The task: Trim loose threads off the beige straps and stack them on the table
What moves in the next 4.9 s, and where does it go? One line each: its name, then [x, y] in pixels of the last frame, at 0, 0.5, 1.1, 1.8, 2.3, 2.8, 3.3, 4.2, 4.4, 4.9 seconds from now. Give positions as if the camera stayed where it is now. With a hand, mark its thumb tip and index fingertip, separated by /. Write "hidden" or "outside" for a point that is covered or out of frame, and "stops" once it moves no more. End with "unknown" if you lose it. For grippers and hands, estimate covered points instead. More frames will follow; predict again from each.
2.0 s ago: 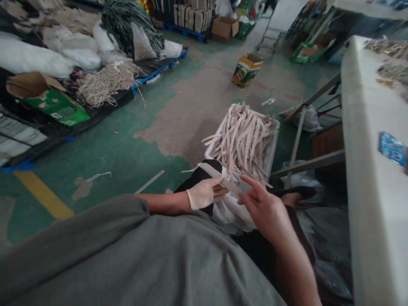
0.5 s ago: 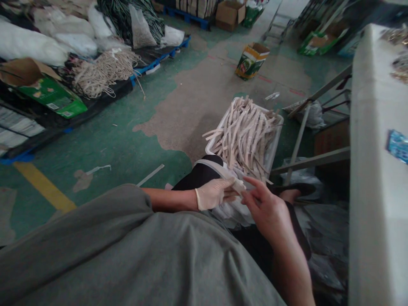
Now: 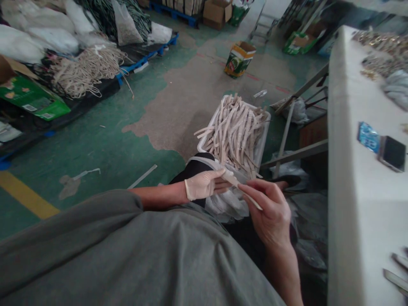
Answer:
beige strap in clear sleeve: [235, 182] [222, 201] [225, 229] [270, 214] [243, 202] [249, 155] hidden hidden hidden hidden
clear plastic sleeve: hidden hidden hidden hidden hidden hidden hidden [247, 179] [240, 189] [257, 201]
left hand: [224, 170]/[230, 175] [188, 150]/[197, 152] [241, 201]/[242, 207] [247, 217]/[236, 219] [243, 159]/[241, 163] [259, 136]/[253, 144] [231, 198]/[226, 197] [248, 177]/[244, 177] [245, 195]/[241, 191] [241, 223]/[230, 216]
right hand: [245, 192]/[237, 185] [272, 231]/[263, 234] [296, 187]/[279, 185] [332, 223]/[319, 214] [283, 260]/[280, 250] [260, 187]/[268, 179] [254, 188]/[252, 184] [251, 187]/[246, 194] [251, 192]/[228, 196] [277, 190]/[262, 185]

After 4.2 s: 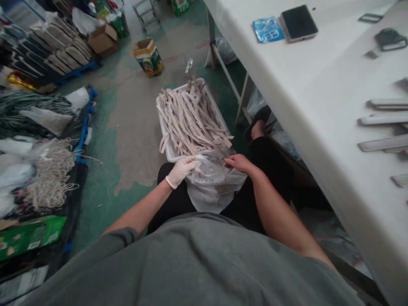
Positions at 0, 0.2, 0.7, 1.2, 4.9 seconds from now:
clear plastic sleeve: [203, 162] [199, 179] [201, 187] [200, 183] hidden
left hand: [199, 162]/[202, 161] [197, 185]/[202, 178] [204, 217]/[202, 213] [206, 209]/[206, 205] unknown
right hand: [219, 160]/[223, 169] [208, 174]/[202, 189] [197, 170]/[196, 169] [194, 187]/[199, 186] unknown

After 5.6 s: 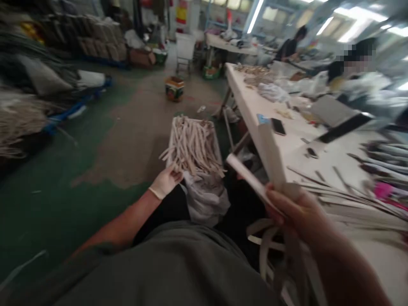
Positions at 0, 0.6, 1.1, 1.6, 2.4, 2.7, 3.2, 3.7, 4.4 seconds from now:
clear plastic sleeve: [178, 173] [176, 175] [177, 177] [172, 181] [147, 167] [147, 178] [160, 180] [171, 182] [177, 185]
bunch of long beige straps: [286, 208] [208, 197] [206, 194] [202, 195] [191, 189] [193, 193] [197, 193] [197, 192] [215, 190]
left hand: [172, 165]/[174, 167] [175, 171]/[177, 174] [180, 177]/[180, 180] [181, 183]/[182, 186] [170, 179]/[172, 178] [173, 186]/[175, 188] [181, 185]/[182, 188] [186, 187]/[189, 191] [186, 188]/[190, 189]
right hand: [241, 189]/[242, 196] [202, 196]/[206, 206] [199, 192]/[204, 201] [196, 195]/[201, 203] [190, 194]/[196, 203] [191, 197]/[198, 206] [193, 196]/[201, 208] [196, 196]/[202, 205] [204, 188]/[202, 189]

